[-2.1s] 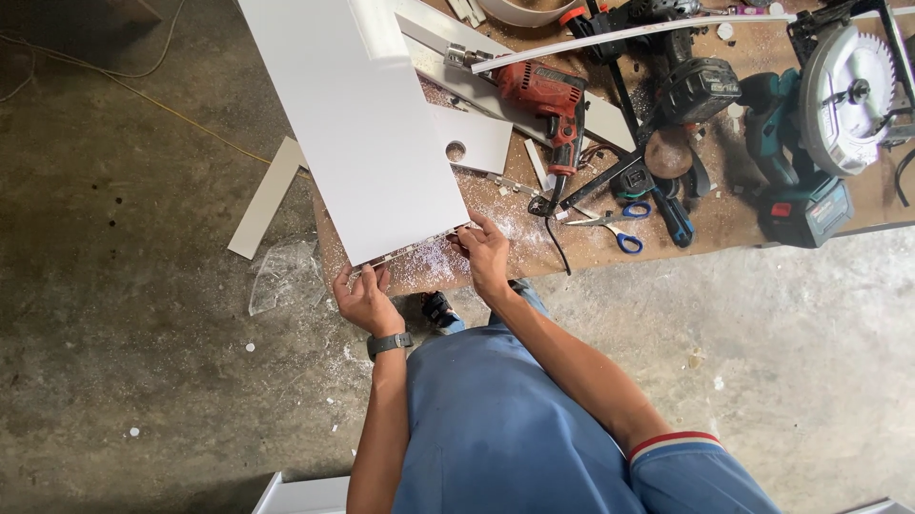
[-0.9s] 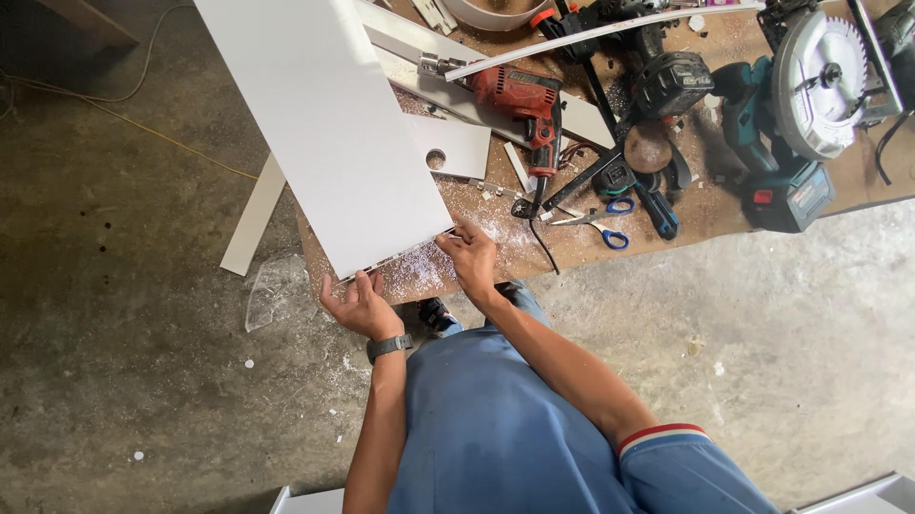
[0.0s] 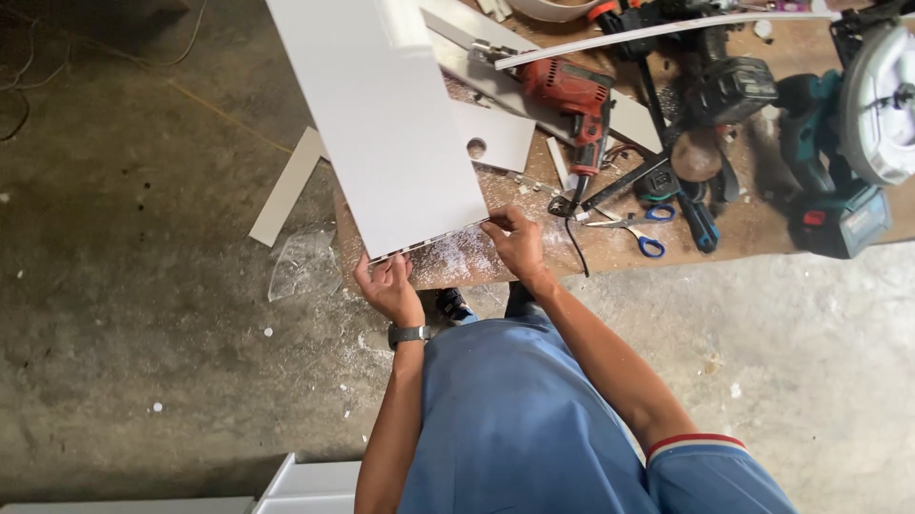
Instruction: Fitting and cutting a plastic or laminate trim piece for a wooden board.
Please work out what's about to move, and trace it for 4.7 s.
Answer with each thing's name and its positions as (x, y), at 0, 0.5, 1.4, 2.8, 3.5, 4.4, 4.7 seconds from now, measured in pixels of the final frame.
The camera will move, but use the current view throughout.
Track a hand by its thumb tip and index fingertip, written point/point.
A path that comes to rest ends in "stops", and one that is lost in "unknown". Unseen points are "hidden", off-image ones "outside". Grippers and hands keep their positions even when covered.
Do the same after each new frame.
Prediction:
left hand: (399, 257)/(370, 251) (396, 260)/(375, 254) (390, 276)/(386, 273) (378, 266)/(365, 258) stops
right hand: (484, 225)/(489, 217) (482, 230)/(495, 204) (465, 238)/(476, 191) (454, 233)/(463, 226) (453, 236)/(465, 229) (455, 233)/(470, 221) (466, 227)/(469, 221)

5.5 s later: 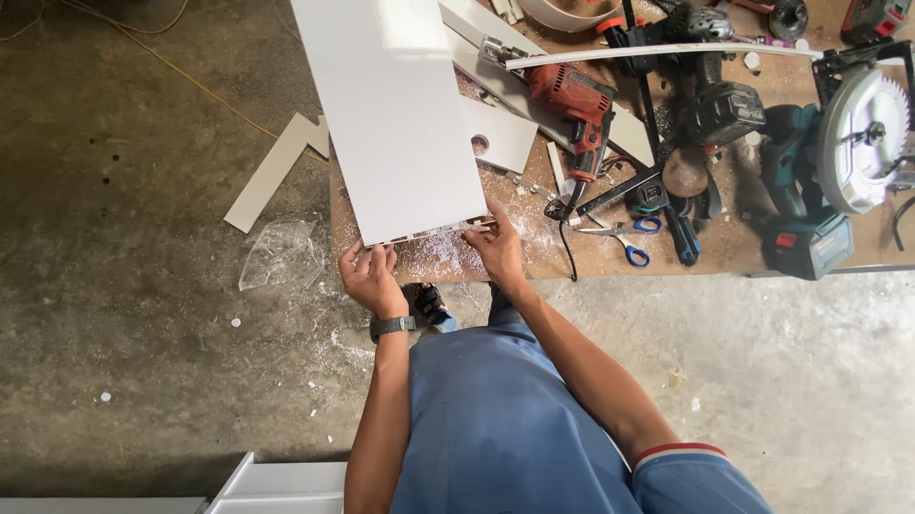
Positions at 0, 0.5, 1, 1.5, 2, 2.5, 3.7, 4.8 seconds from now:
left hand: (378, 246)/(363, 242) (379, 245)/(364, 243) (388, 241)/(345, 239) (412, 235)/(396, 237) (416, 242)/(414, 233) (416, 241)/(422, 233) (430, 239)/(369, 257) (428, 239)/(377, 252)
right hand: (467, 232)/(486, 195) (467, 229)/(485, 188) (467, 228)/(479, 179) (464, 233)/(459, 183) (460, 195)/(466, 142) (459, 196)/(464, 142) (453, 200)/(454, 146) (451, 198)/(457, 144)

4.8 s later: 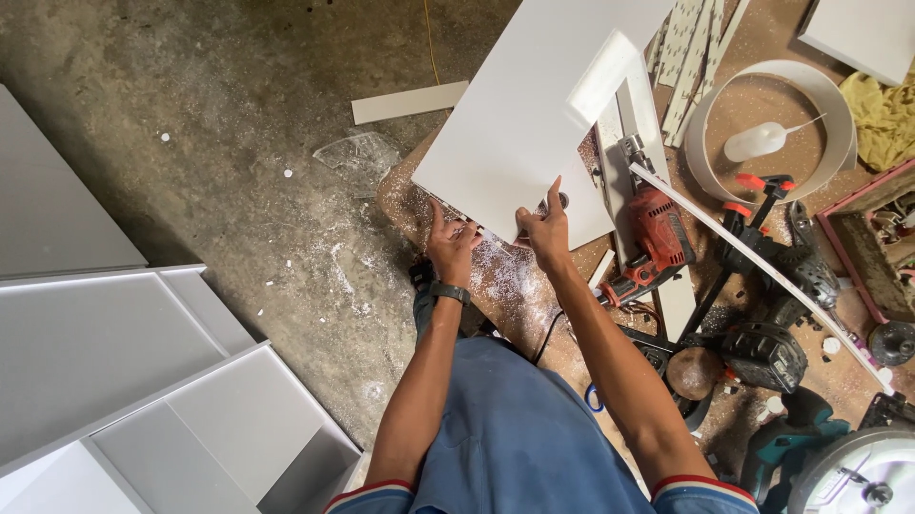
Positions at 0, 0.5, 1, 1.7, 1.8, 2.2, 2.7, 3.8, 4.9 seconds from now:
large glossy white board: (540, 103) (537, 102) (533, 102) (533, 100) (532, 99) (530, 103) (531, 105) (535, 107) (603, 68)
right hand: (519, 211)/(563, 180) (519, 211)/(564, 180) (518, 212)/(564, 178) (518, 208)/(562, 179) (516, 209)/(560, 180) (517, 211)/(561, 179) (517, 214)/(561, 181) (522, 212)/(564, 184) (730, 412)/(746, 403)

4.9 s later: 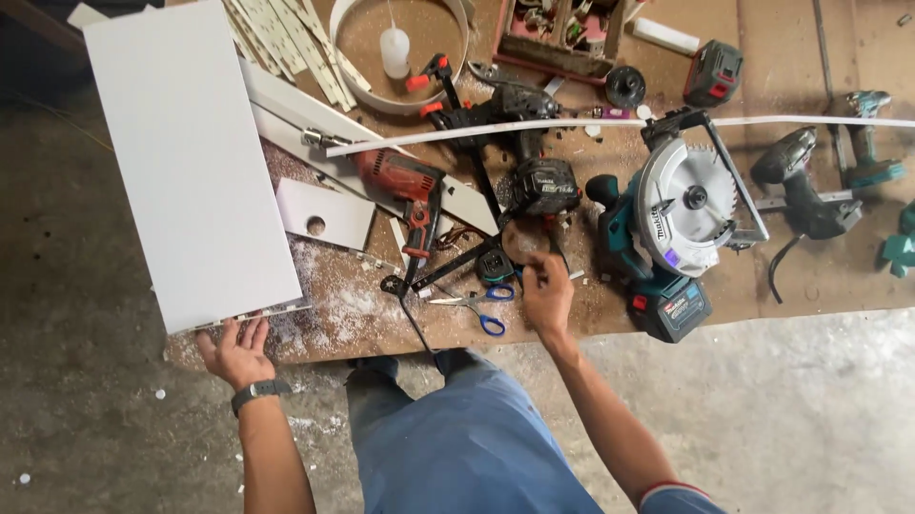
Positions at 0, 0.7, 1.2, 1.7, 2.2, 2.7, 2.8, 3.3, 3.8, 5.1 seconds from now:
thin white plastic trim strip: (246, 317) (241, 323) (241, 323) (262, 299) (193, 321) (214, 295) (218, 290) (232, 272) (221, 278) (179, 293)
metal pliers: (490, 76) (473, 69) (475, 65) (451, 137) (410, 263) (378, 257) (391, 263) (325, 296) (313, 289) (298, 278)
large glossy white board: (193, 166) (193, 166) (193, 166) (193, 166) (193, 166) (193, 166) (193, 166) (193, 166) (193, 166) (176, 130)
left hand: (230, 323)/(199, 333) (218, 359)/(201, 364) (223, 347)/(208, 352) (213, 297)/(228, 298) (374, 310)/(384, 280) (330, 316)/(349, 304) (308, 306)/(327, 310) (239, 257)/(249, 261) (240, 262)/(252, 258) (192, 250)/(201, 262)
right hand: (528, 268)/(529, 253) (484, 63)/(497, 62) (481, 72)/(477, 48) outside/(597, 13) (403, 270)/(389, 262) (359, 295)/(353, 296) (370, 300)/(361, 305) (317, 322)/(312, 321) (310, 312)/(298, 313) (301, 286)/(275, 316)

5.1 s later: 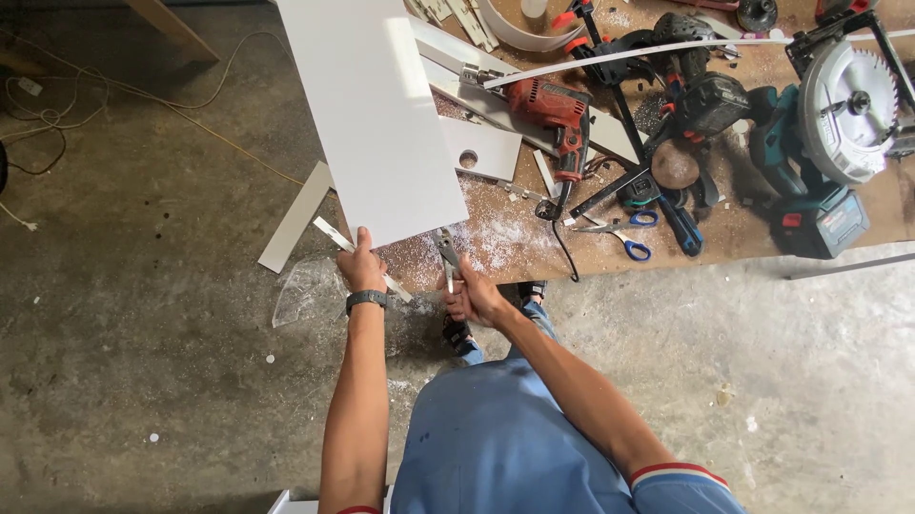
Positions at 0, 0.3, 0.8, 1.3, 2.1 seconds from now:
thin white plastic trim strip: (362, 260) (361, 257) (365, 257) (370, 262) (455, 261)
metal pliers: (448, 254) (467, 251) (444, 262) (482, 284) (525, 213)
large glossy white board: (372, 109) (385, 108) (380, 105) (396, 104) (402, 95)
left hand: (362, 225)/(366, 238) (362, 226)/(366, 239) (361, 229)/(368, 244) (365, 224)/(373, 235) (457, 228)/(457, 232)
right hand: (466, 254)/(442, 283) (479, 243)/(470, 284) (457, 260)/(442, 291) (501, 268)/(495, 306) (528, 257)/(546, 221)

